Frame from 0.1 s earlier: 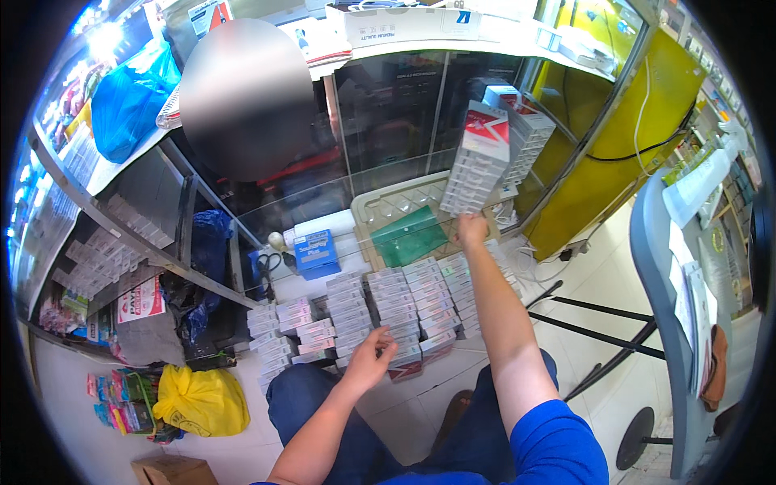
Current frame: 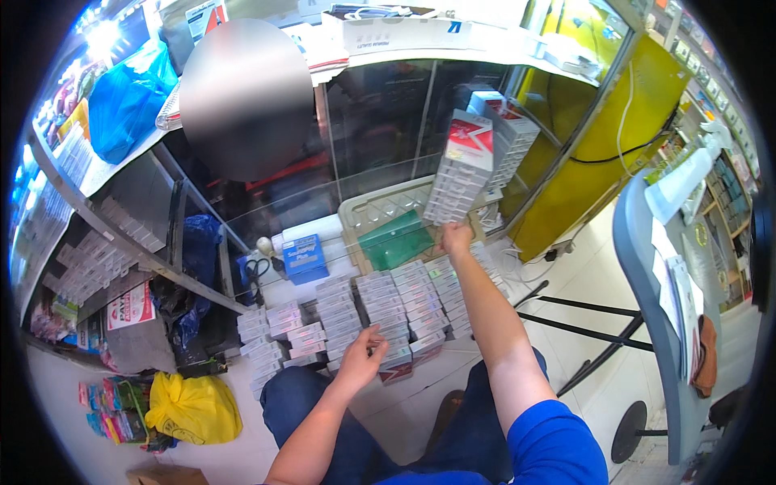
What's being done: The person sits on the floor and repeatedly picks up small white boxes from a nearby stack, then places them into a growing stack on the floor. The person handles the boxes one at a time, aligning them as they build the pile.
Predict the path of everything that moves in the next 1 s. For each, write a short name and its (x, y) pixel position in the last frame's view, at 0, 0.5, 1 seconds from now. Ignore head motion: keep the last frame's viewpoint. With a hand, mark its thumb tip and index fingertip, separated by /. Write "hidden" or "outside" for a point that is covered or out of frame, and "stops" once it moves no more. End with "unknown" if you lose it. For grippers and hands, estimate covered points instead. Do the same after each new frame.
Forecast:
left hand: (386, 345)/(377, 327) (393, 305)/(388, 299) (429, 225)/(431, 226)
right hand: (444, 223)/(443, 230) (481, 168)/(485, 150) (466, 187)/(467, 161)

